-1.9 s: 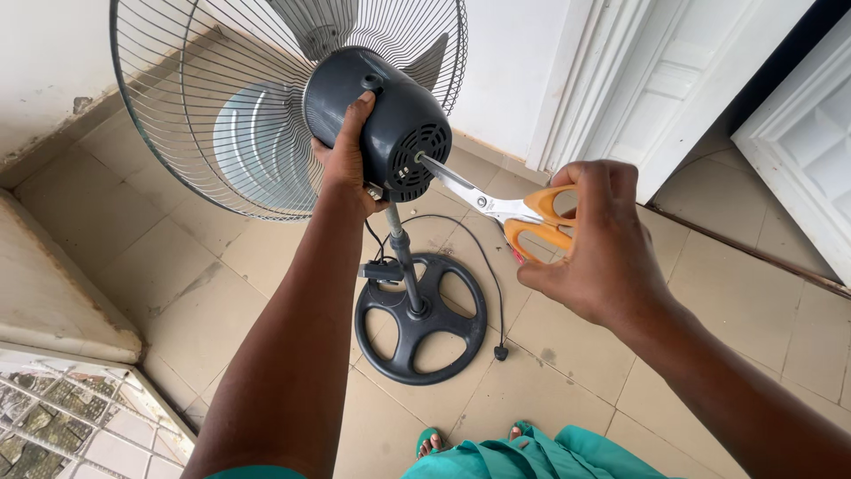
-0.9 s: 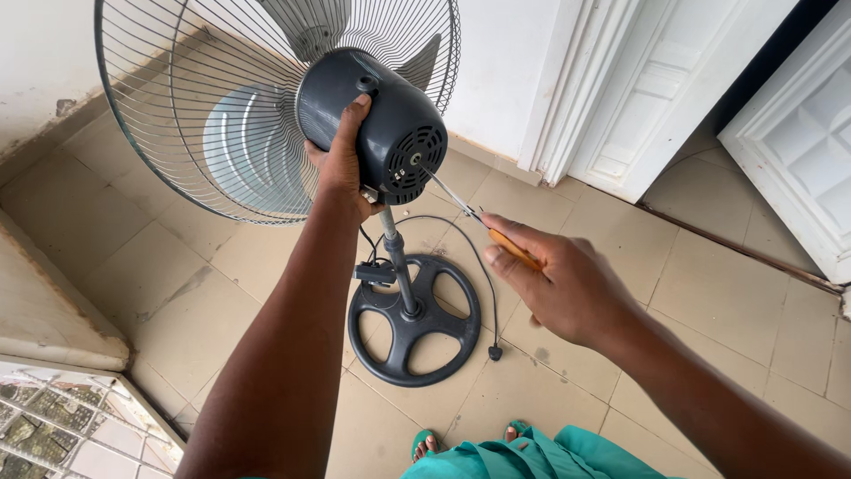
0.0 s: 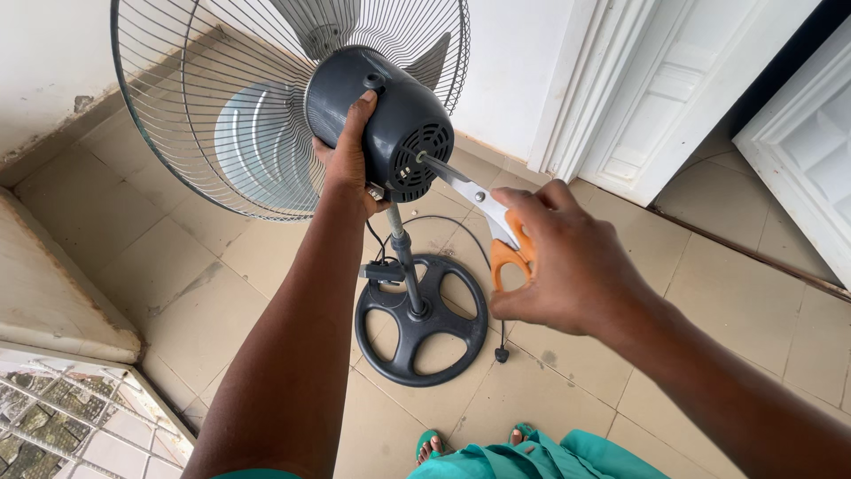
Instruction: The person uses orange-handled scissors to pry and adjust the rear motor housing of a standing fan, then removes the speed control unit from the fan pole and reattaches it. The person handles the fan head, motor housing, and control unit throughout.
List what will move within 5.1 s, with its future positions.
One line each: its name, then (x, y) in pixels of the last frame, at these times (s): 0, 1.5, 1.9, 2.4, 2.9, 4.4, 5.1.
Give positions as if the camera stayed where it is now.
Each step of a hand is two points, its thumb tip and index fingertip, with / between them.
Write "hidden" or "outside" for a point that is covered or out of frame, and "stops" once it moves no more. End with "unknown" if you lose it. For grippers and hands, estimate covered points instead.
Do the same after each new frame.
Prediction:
orange-handled scissors: (492, 213) (512, 206) (508, 207) (500, 227) (503, 213) (556, 261) (550, 257)
left hand: (371, 99)/(314, 136) (371, 100)/(315, 135) (374, 101)/(316, 136) (372, 101)/(317, 135) (370, 98)/(312, 134) (319, 147)/(366, 150) (336, 144)/(373, 167)
right hand: (500, 305)/(505, 192) (584, 187)/(565, 191) (529, 258)/(531, 196) (529, 229)/(489, 233) (516, 219)/(508, 197) (568, 236)/(546, 273) (558, 239)/(542, 264)

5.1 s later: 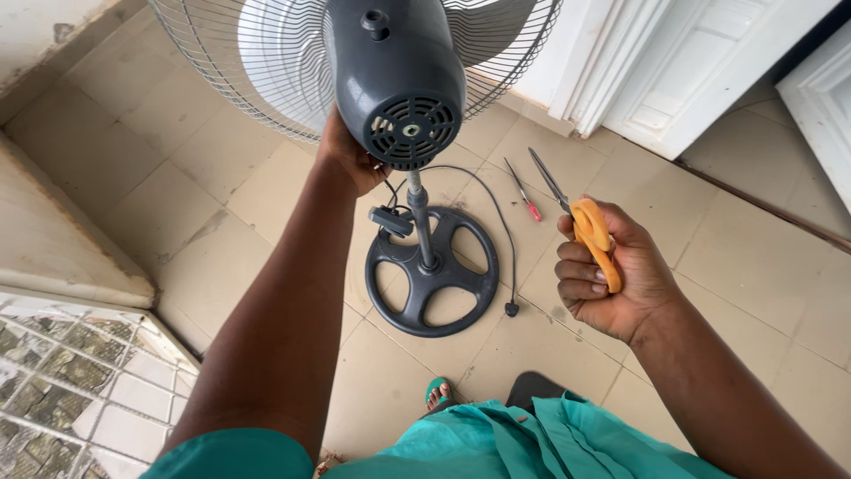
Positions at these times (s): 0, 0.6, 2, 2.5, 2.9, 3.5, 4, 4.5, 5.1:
orange-handled scissors: (576, 220) (483, 211) outside outside outside outside outside hidden hidden
dark grey standing fan: (418, 200) (398, 228) stops
bolt with black knob: hidden hidden outside outside outside outside (500, 342) (481, 268) (437, 237)
left hand: (346, 86)/(386, 114) (359, 207)/(369, 210) outside outside outside outside (521, 413)/(499, 404) (465, 349)/(453, 341) (377, 274)/(366, 279)
right hand: (589, 201)/(569, 227) (495, 203)/(499, 225) outside outside outside outside (489, 347)/(477, 346) (471, 268)/(457, 265) (427, 235)/(415, 234)

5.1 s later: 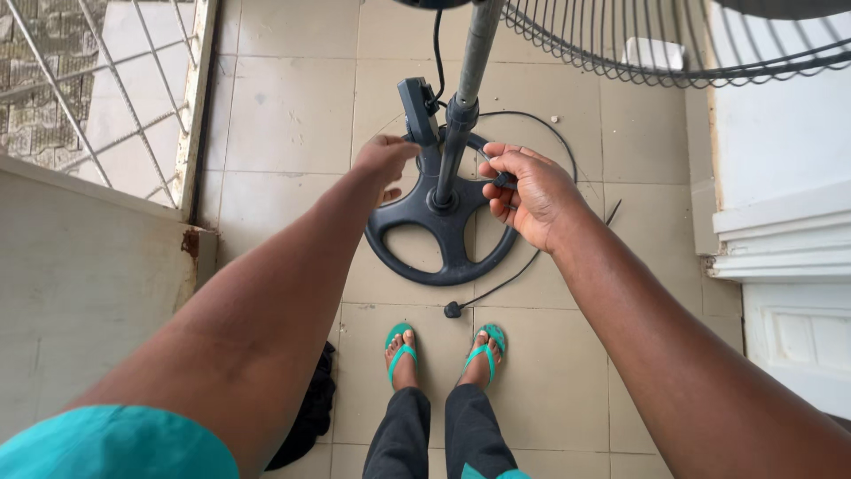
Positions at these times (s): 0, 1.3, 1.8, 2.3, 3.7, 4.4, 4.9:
black speed control unit: (419, 110) (443, 92) (444, 78) (455, 85) (449, 115) (458, 103) (463, 58)
bolt with black knob: (503, 177) (493, 157) (500, 147) (493, 135) hidden (519, 138) (513, 106)
left hand: (419, 151)/(408, 147) (470, 142)/(443, 77) (449, 140)/(466, 61) (474, 138)/(455, 57) (487, 141)/(415, 93) (465, 150)/(429, 69) (445, 85)/(459, 59)
right hand: (496, 161)/(488, 150) (493, 147)/(496, 115) (498, 130)/(500, 117) (495, 141)/(487, 125) (480, 115)/(478, 98) (510, 118)/(491, 93) (502, 83)/(501, 65)

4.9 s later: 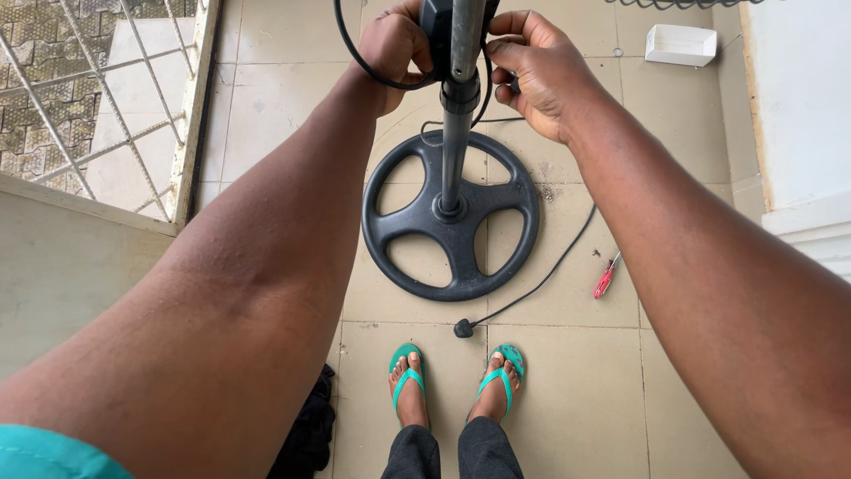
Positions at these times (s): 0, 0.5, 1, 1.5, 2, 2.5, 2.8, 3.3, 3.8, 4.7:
black speed control unit: (445, 27) (437, 31) (441, 33) (457, 37) (461, 34) (468, 44) (468, 40) (476, 34) (473, 35) (481, 29)
bolt with black knob: (503, 77) (456, 112) (435, 99) (425, 92) (425, 92) (425, 92) (417, 88) (421, 93) (423, 94) (422, 84)
left hand: (427, 59)/(441, 28) outside/(455, 17) (437, 4)/(454, 12) outside/(477, 30) outside/(464, 11) (377, 87)/(398, 115) (427, 81)/(408, 83) (434, 102)/(414, 75) (437, 102)/(417, 75) (435, 89)/(412, 73)
right hand: (488, 50)/(486, 30) (432, 116)/(461, 94) (423, 109)/(438, 108) (410, 123)/outside (413, 127)/(487, 6) (465, 78)/(475, 24) (471, 74)/(480, 23) (474, 66)/(485, 18) (469, 57)/(486, 20) (477, 54)/(497, 19)

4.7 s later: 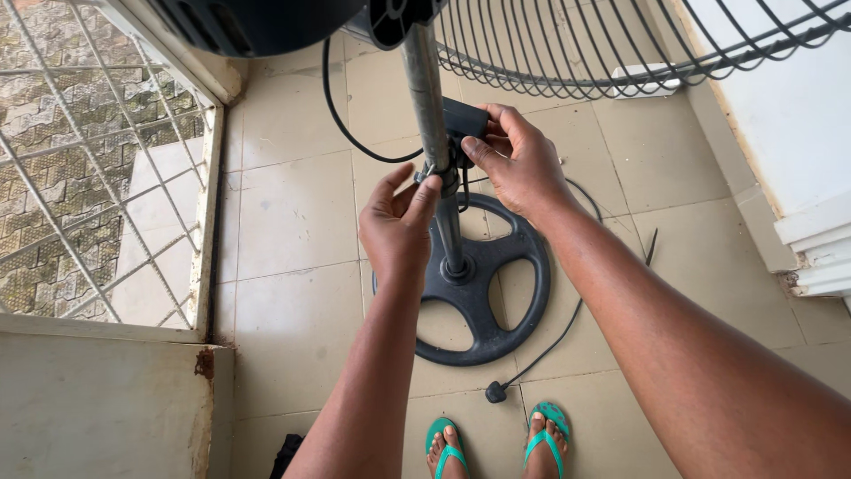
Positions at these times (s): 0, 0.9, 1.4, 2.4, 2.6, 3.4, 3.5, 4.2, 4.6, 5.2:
black speed control unit: (464, 121) (450, 129) (461, 129) (525, 164) (522, 160) (546, 154) (550, 153) (499, 110) (428, 96) (378, 193)
bolt with black knob: (422, 177) (424, 184) (425, 187) (440, 201) (440, 201) (444, 189) stops
left hand: (435, 180)/(411, 169) (432, 185)/(417, 185) (442, 183)/(423, 186) (468, 221)/(479, 222) (520, 175)/(493, 163) (450, 205)/(445, 195) (447, 198)/(419, 187) (389, 165)/(388, 129) (386, 100)/(336, 87) (379, 176)/(344, 174)
right hand: (465, 142)/(476, 109) (453, 151)/(458, 116) (476, 144)/(479, 114) (547, 158)/(516, 155) (546, 165)/(518, 164) (560, 190)/(536, 131) (559, 189)/(530, 144) (500, 103)/(493, 100) (456, 61)/(431, 97) (460, 157)/(476, 164)

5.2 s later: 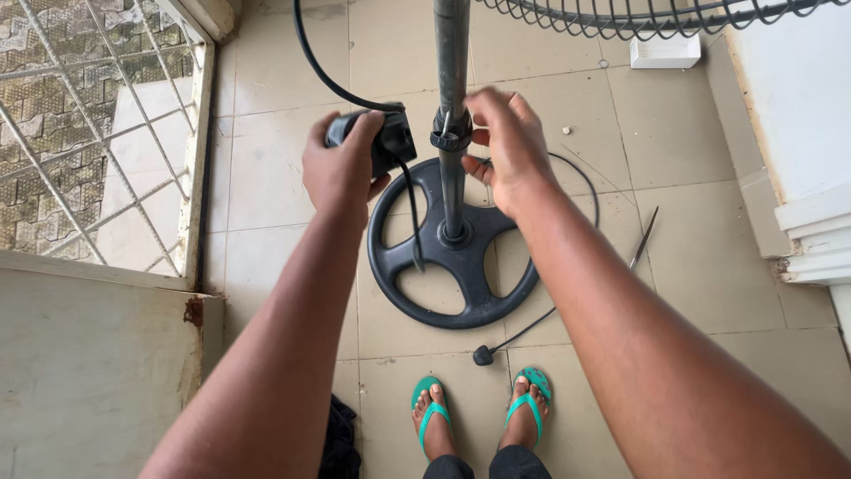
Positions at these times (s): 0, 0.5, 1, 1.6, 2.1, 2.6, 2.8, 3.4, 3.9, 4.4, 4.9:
dark grey standing fan: (452, 130) (452, 130) (452, 130) (451, 134) (455, 127) (438, 126) (424, 116) stops
black speed control unit: (375, 138) (397, 162) (406, 171) (401, 190) (388, 196) (390, 196) (384, 198) (383, 181) (411, 200) (406, 208) (371, 177)
bolt with black knob: (444, 138) (434, 147) (454, 166) (483, 131) (475, 152) (468, 167) (466, 171) (544, 236) (492, 248) (477, 258) (451, 239)
left hand: (378, 118)/(341, 115) (389, 142)/(366, 140) (399, 151)/(383, 146) (386, 167)/(384, 171) (370, 176)/(366, 180) (384, 181)/(363, 178) (391, 183)/(360, 173) (383, 178)/(344, 163) (389, 189)/(391, 188) (386, 194)/(387, 195) (382, 184)/(339, 154)
right hand: (467, 104)/(483, 114) (434, 126)/(454, 116) (452, 145)/(461, 148) (444, 93)/(436, 72) (442, 65)/(454, 61) (419, 75)/(440, 49) (457, 145)/(475, 109) (514, 199)/(511, 189) (454, 190)/(439, 187) (439, 201)/(442, 212) (411, 179)/(413, 192)

